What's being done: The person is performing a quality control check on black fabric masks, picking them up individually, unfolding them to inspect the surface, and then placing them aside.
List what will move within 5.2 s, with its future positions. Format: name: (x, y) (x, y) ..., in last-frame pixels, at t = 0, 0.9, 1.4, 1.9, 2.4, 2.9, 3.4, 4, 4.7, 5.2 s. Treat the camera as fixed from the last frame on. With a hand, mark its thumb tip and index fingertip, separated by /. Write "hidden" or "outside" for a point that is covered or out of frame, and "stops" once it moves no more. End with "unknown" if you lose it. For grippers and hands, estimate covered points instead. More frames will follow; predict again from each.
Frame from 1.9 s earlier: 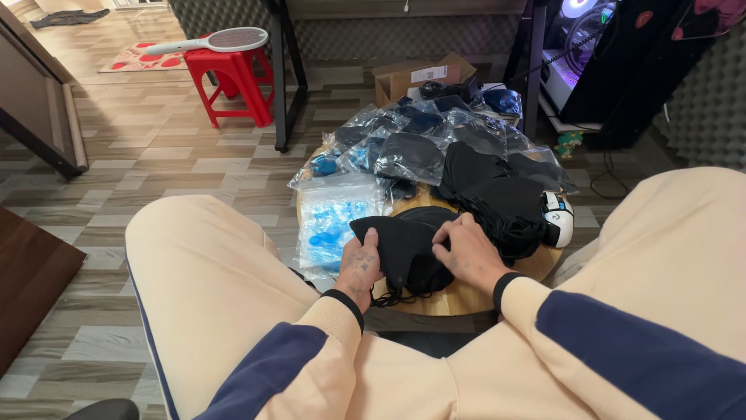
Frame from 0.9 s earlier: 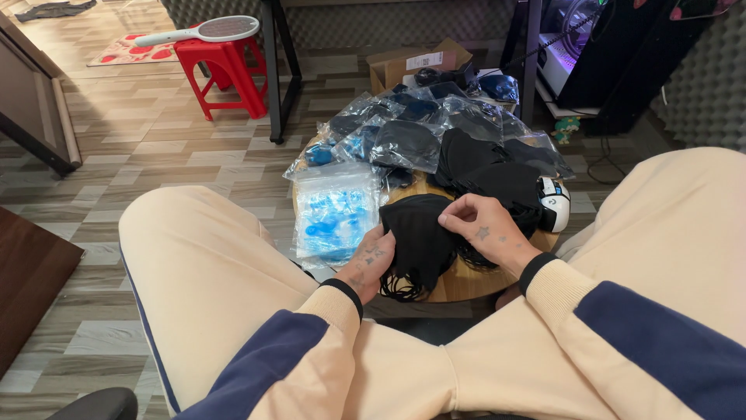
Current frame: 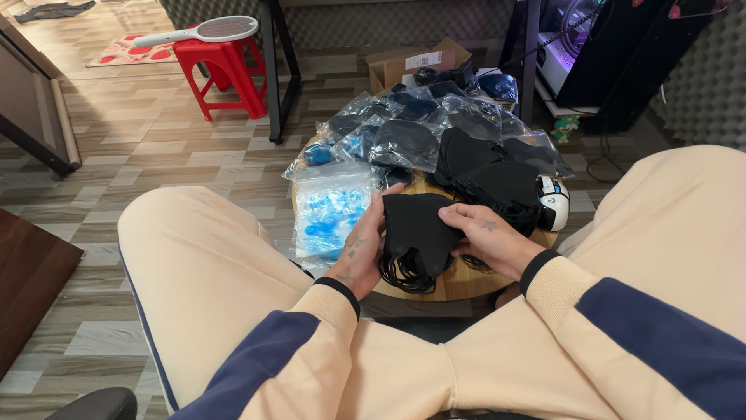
stack of black fabric masks: (417, 231) (394, 236) (392, 236) (382, 232) (407, 241) (417, 239) (419, 232) (419, 242) (394, 233) (390, 232)
black fabric mask: hidden (430, 216) (428, 218) (436, 226) (416, 234) (419, 233) (420, 227) hidden hidden hidden
left hand: (375, 190)/(401, 185) (377, 221)/(369, 227) (377, 218)/(368, 225) (365, 216)/(357, 223) (410, 201)/(399, 216) (389, 185)/(408, 211) (374, 188)/(403, 188) (409, 212)/(409, 221) (374, 209)/(364, 223) (369, 216)/(361, 227)
right hand: (443, 212)/(434, 222) (443, 238)/(438, 232) (433, 247)/(433, 232) (465, 210)/(460, 200) (440, 228)/(438, 221) (445, 223)/(448, 217) (443, 212)/(433, 221) (437, 214)/(432, 222) (435, 245)/(429, 240) (450, 220)/(449, 207)

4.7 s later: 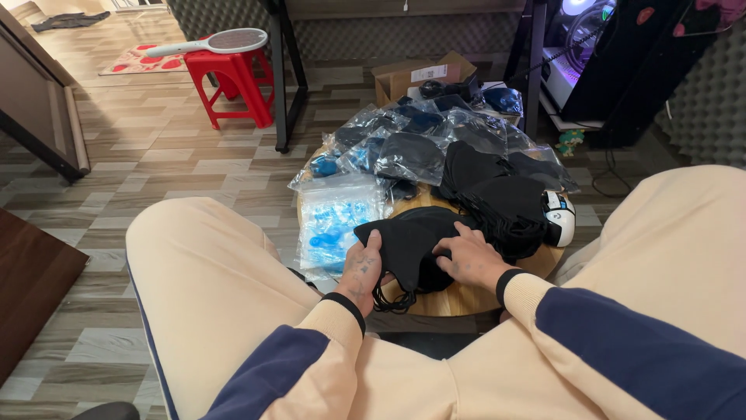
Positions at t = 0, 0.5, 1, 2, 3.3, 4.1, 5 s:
stack of black fabric masks: (399, 246) (395, 246) (392, 239) (426, 249) (395, 244) (395, 246) (415, 252)
black fabric mask: (435, 226) (435, 230) (451, 255) (428, 246) hidden hidden hidden
black fabric mask: hidden hidden hidden hidden (434, 229) (432, 233) (423, 242)
left hand: (379, 223)/(369, 235) (374, 229)/(366, 239) (378, 217)/(369, 227) (401, 216)/(408, 230) (385, 227)/(372, 234) (384, 232)/(370, 232) (418, 224)/(407, 226)
right hand: (439, 258)/(434, 253) (455, 234)/(454, 220) (469, 236)/(461, 232) (451, 231)/(452, 227) (447, 244)/(443, 240) (448, 237)/(449, 225) (450, 235)/(451, 230)

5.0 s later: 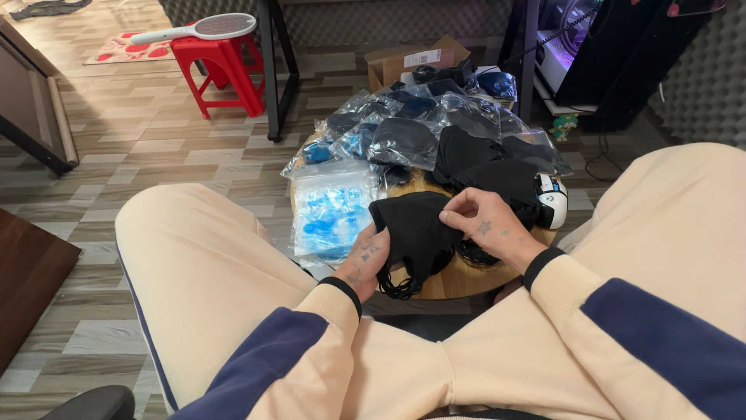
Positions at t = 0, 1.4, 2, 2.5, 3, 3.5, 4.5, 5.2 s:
stack of black fabric masks: (408, 234) (420, 233) (393, 231) (392, 232) (380, 226) (404, 234) (416, 225) (409, 231)
black fabric mask: hidden hidden (423, 210) (427, 214) (457, 217) (412, 224) (417, 220) hidden
left hand: (411, 206)/(400, 209) (407, 196)/(417, 206) (378, 208)/(368, 219) (374, 214)/(365, 224) (362, 210)/(352, 218) (400, 201)/(387, 212) (365, 185)/(393, 182) (394, 213)/(391, 223)
right hand: (443, 217)/(444, 212) (439, 207)/(434, 224) (436, 226)/(434, 220) (441, 221)/(442, 216) (488, 197)/(481, 189) (438, 219)/(440, 217) (442, 207)/(435, 221) (437, 206)/(439, 219)

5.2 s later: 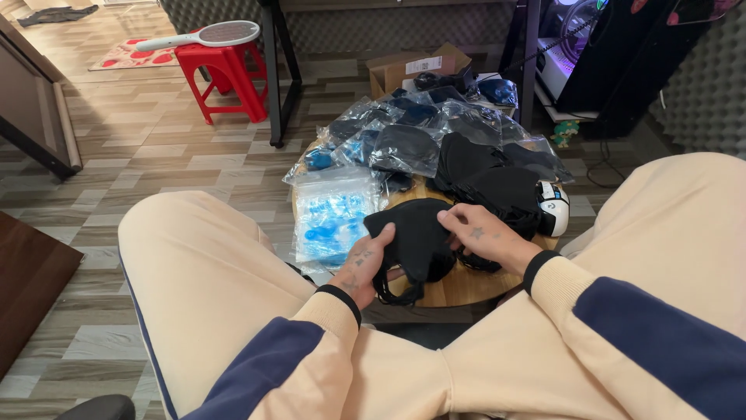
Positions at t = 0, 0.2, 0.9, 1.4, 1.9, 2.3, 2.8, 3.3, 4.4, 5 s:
stack of black fabric masks: (411, 238) (397, 238) (392, 239) (386, 233) (411, 241) (420, 239) (420, 235) (417, 233) (398, 244) (389, 238)
black fabric mask: hidden (428, 217) (426, 220) (459, 227) (419, 229) (422, 233) (421, 231) hidden hidden hidden
black fabric mask: hidden hidden hidden hidden hidden hidden hidden hidden (426, 219) (442, 203)
left hand: (396, 220)/(393, 229) (383, 221)/(378, 230) (380, 219)/(368, 231) (372, 215)/(361, 225) (408, 213)/(395, 219) (400, 193)/(410, 214) (400, 198)/(407, 212) (374, 194)/(399, 193) (380, 229)/(369, 239) (371, 226)/(362, 236)
right hand: (439, 213)/(441, 226) (440, 227)/(440, 226) (438, 224)/(441, 222) (487, 207)/(481, 202) (448, 218)/(450, 214) (449, 220)/(451, 217) (444, 214)/(438, 226) (440, 213)/(433, 231) (438, 235)/(440, 227) (471, 186)/(469, 178)

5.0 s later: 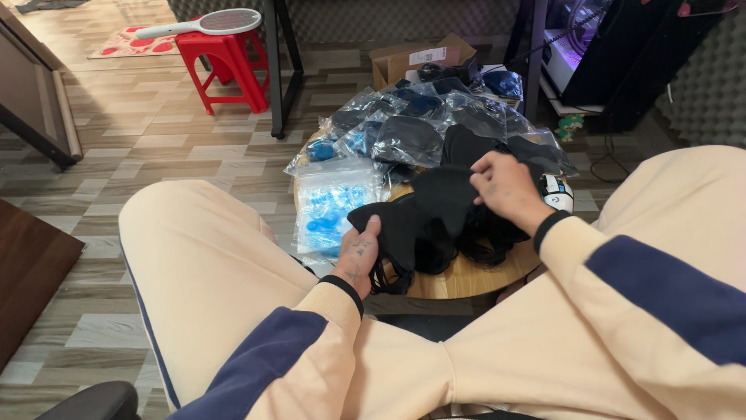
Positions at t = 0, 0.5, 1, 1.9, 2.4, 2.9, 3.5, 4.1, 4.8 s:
stack of black fabric masks: (390, 231) (406, 232) (418, 229) (419, 223) (394, 235) (395, 234) (386, 228) (410, 234) (420, 231)
black fabric mask: (444, 196) (415, 224) (421, 223) (420, 218) hidden hidden hidden hidden hidden
black fabric mask: hidden hidden hidden hidden (428, 212) (428, 214) (455, 216) (417, 225) (421, 227)
left hand: (372, 219)/(363, 229) (404, 203)/(388, 211) (388, 175)/(411, 199) (380, 180)/(405, 176) (374, 224)/(361, 237) (374, 220)/(361, 232) (366, 214)/(352, 226) (414, 206)/(394, 209) (399, 196)/(405, 209)
right hand: (474, 179)/(472, 171) (447, 212)/(441, 209) (449, 214)/(447, 215) (445, 204)/(435, 216) (442, 221)/(442, 221) (439, 229)/(443, 224) (483, 195)/(481, 188) (441, 214)/(445, 211) (440, 205)/(442, 211)

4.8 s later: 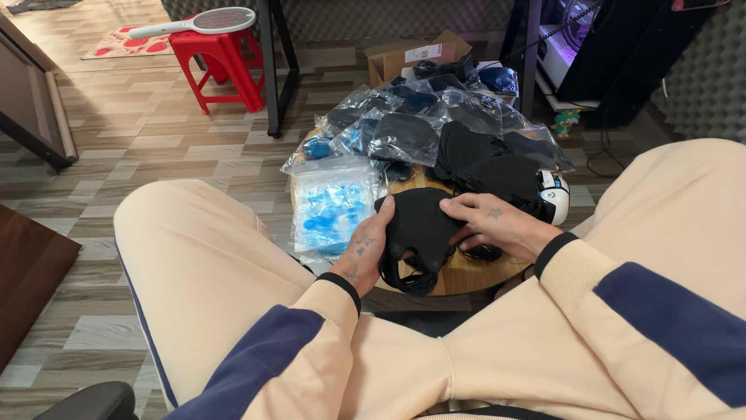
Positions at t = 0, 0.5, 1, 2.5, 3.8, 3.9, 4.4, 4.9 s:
stack of black fabric masks: (417, 229) (417, 222) (432, 225) (435, 212) (460, 179) (462, 190) (464, 201) (461, 196)
clear plastic bag: (333, 205) (333, 205) (333, 205) (340, 207) (410, 236) (411, 239) (420, 230) (434, 214)
left hand: (396, 193)/(403, 206) (377, 178)/(401, 177) (406, 215)/(402, 210) (325, 198)/(315, 196) (409, 220)/(398, 217) (415, 223)/(404, 219) (422, 212)/(415, 205) (408, 186)/(387, 177)
right hand: (437, 202)/(440, 209) (442, 204)/(435, 217) (425, 210)/(441, 207) (440, 203)/(447, 203) (454, 181)/(453, 166) (449, 197)/(449, 183) (457, 214)/(452, 209) (443, 220)/(448, 222)

